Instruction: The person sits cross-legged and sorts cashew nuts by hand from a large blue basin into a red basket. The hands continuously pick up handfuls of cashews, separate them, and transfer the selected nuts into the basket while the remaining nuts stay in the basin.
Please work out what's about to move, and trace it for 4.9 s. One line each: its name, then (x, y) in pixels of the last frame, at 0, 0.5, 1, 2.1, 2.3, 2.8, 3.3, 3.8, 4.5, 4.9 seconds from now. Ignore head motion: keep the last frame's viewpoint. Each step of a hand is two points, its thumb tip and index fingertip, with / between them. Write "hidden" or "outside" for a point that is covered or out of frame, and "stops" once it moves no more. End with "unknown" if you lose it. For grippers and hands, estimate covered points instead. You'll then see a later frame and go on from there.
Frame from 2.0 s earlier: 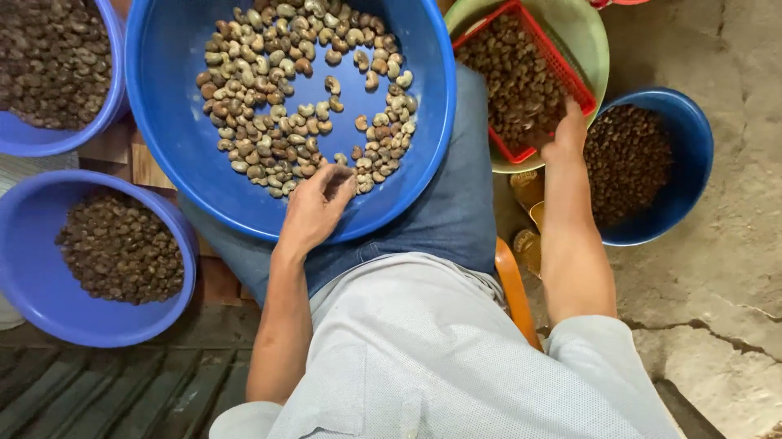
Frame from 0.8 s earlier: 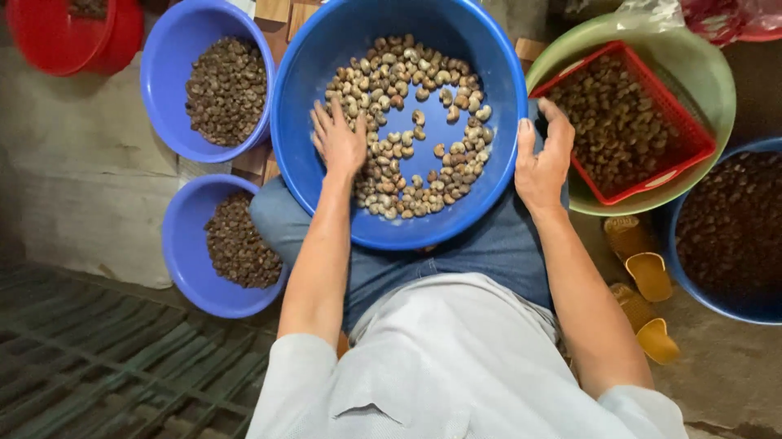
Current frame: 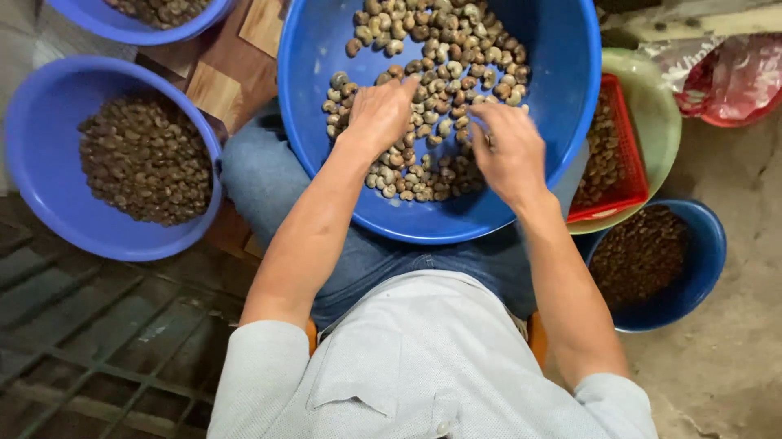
handful of cashew nuts: hidden hidden (463, 122) (474, 121) (457, 131) (440, 149) (442, 147) (501, 110) (456, 127) (491, 107)
left hand: (399, 115)/(405, 98) (350, 26)/(332, 5) (393, 97)/(396, 85) (403, 115)/(401, 110) (401, 122)/(397, 110) (421, 84)/(432, 78) (415, 115)/(410, 117) (410, 136)/(403, 135) (439, 85)/(433, 94) (413, 142)/(408, 127)
right hand: (476, 128)/(474, 109) (427, 110)/(430, 99) (451, 98)/(451, 103) (479, 76)/(476, 112) (438, 118)/(447, 119) (430, 145)/(434, 130) (432, 145)/(443, 132) (525, 93)/(503, 87) (447, 118)/(455, 88) (501, 78)/(484, 81)

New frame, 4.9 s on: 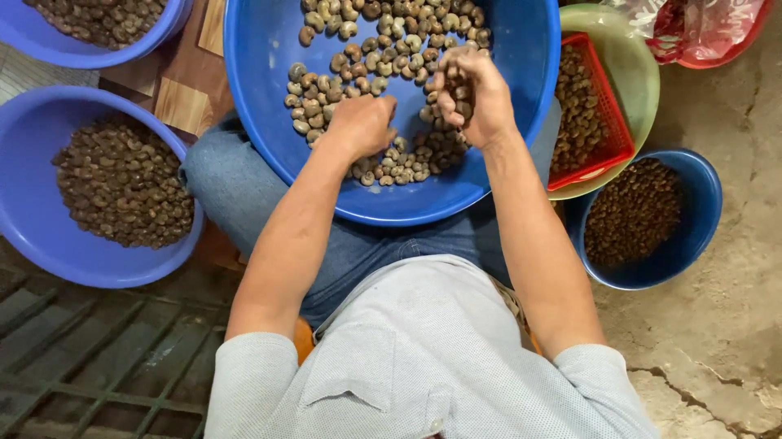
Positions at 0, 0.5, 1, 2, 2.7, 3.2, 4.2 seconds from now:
handful of cashew nuts: (458, 88) (450, 120) (430, 122) (404, 125) (597, 159) hidden hidden
left hand: (388, 133)/(382, 118) (396, 112)/(393, 110) (376, 54)/(374, 56) (379, 65)/(386, 28) (385, 90)/(387, 83) (436, 93)/(444, 72) (383, 51)/(379, 40)
right hand: (464, 57)/(447, 62) (432, 109)/(443, 105) (414, 125)/(427, 115) (414, 86)/(393, 94) (614, 138)/(605, 140) (593, 156)/(593, 150) (499, 115)/(499, 92)

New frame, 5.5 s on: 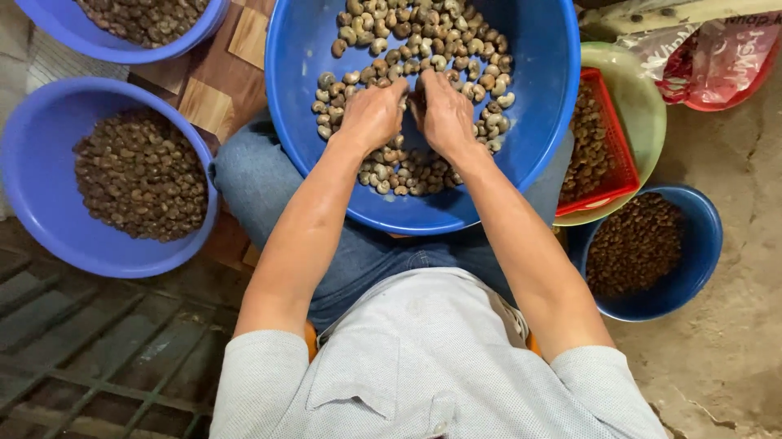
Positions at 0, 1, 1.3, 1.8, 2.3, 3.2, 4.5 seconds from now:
handful of cashew nuts: hidden (427, 103) (471, 83) (502, 110) (461, 110) (440, 133) (452, 135)
left hand: (391, 109)/(395, 97) (367, 38)/(365, 33) (389, 55)/(396, 51) (410, 108)/(403, 97) (395, 121)/(394, 115) (413, 74)/(414, 86) (386, 114)/(388, 116)
right hand: (416, 101)/(424, 87) (418, 103)/(426, 102) (476, 58)/(487, 49) (511, 69)/(508, 95) (450, 101)/(462, 87) (414, 121)/(424, 137) (431, 108)/(435, 113)

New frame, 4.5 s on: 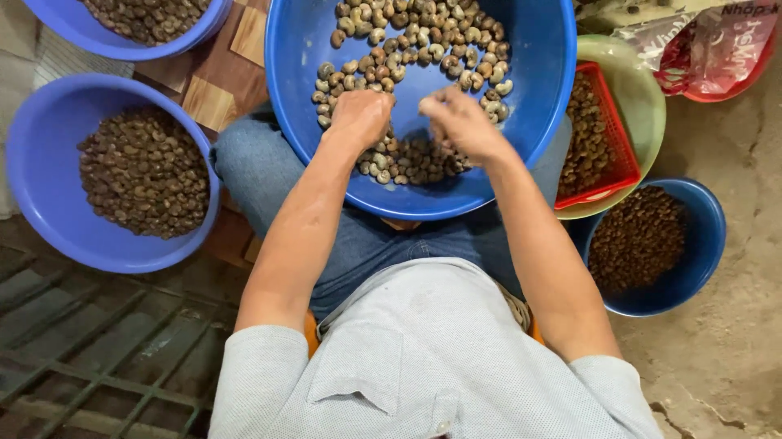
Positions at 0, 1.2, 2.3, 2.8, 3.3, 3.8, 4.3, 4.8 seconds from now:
handful of cashew nuts: (445, 127) (431, 115) (440, 142) (451, 130) (423, 129) (492, 128) (600, 175) hidden
left hand: (381, 110)/(382, 112) (380, 51)/(391, 51) (416, 114)/(409, 115) (402, 132)/(396, 128) (436, 92)/(432, 106) (407, 61)/(410, 67) (428, 114)/(422, 116) (392, 101)/(387, 96)
right hand: (423, 99)/(428, 105) (413, 83)/(419, 101) (433, 139)/(437, 126) (430, 105)/(439, 114) (429, 82)/(408, 104) (497, 93)/(481, 95) (629, 160)/(613, 157) (630, 93)/(636, 73)

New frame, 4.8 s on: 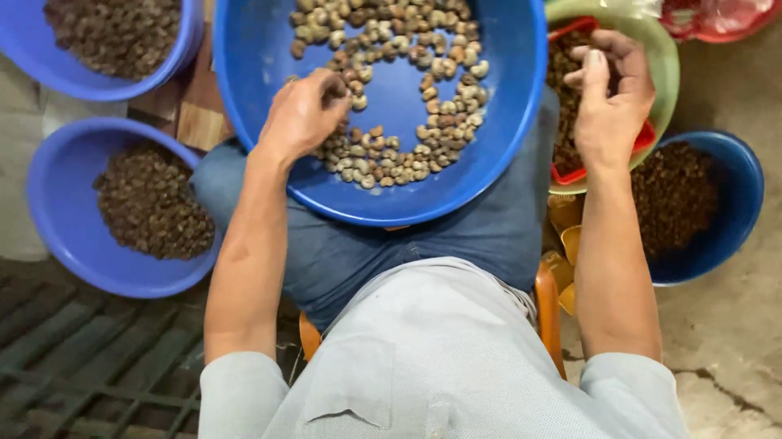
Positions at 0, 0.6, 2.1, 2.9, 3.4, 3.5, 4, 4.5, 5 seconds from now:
handful of cashew nuts: hidden hidden hidden (388, 110) (393, 118) (393, 121) (383, 136) (414, 109) (414, 107)
left hand: (343, 103)/(339, 97) (279, 57)/(270, 49) (344, 117)/(341, 104) (359, 126)/(341, 120) (345, 144)/(340, 139) (349, 136)/(345, 132) (342, 130)/(343, 133) (355, 109)/(354, 105) (375, 146)/(384, 137)
right hand: (595, 60)/(599, 37) (297, 151)/(287, 114) (378, 125)/(375, 118) (375, 119)/(385, 107) (375, 103)/(382, 116) (370, 118)/(380, 124) (375, 139)/(369, 118) (410, 74)/(410, 103) (406, 84)/(405, 91)

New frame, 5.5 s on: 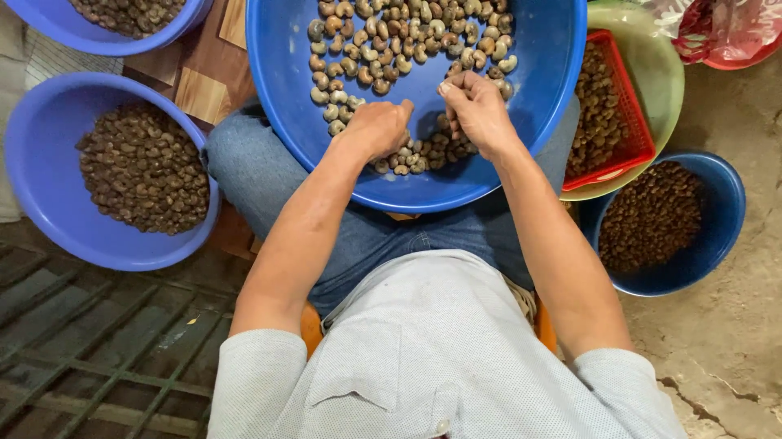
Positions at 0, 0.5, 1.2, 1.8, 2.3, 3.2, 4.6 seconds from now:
handful of cashew nuts: (457, 110) (431, 129) (451, 101) (462, 120) (447, 125) (470, 103) (464, 105)
left hand: (399, 131)/(394, 119) (391, 109)/(385, 95) (398, 104)/(394, 99) (391, 131)/(383, 123) (413, 121)/(400, 113) (413, 74)/(410, 85) (417, 93)/(412, 84)
right hand: (444, 87)/(442, 94) (422, 131)/(431, 116) (454, 72)/(440, 85) (450, 108)/(455, 108) (438, 115)/(447, 117) (454, 91)/(479, 73) (461, 97)/(466, 85)

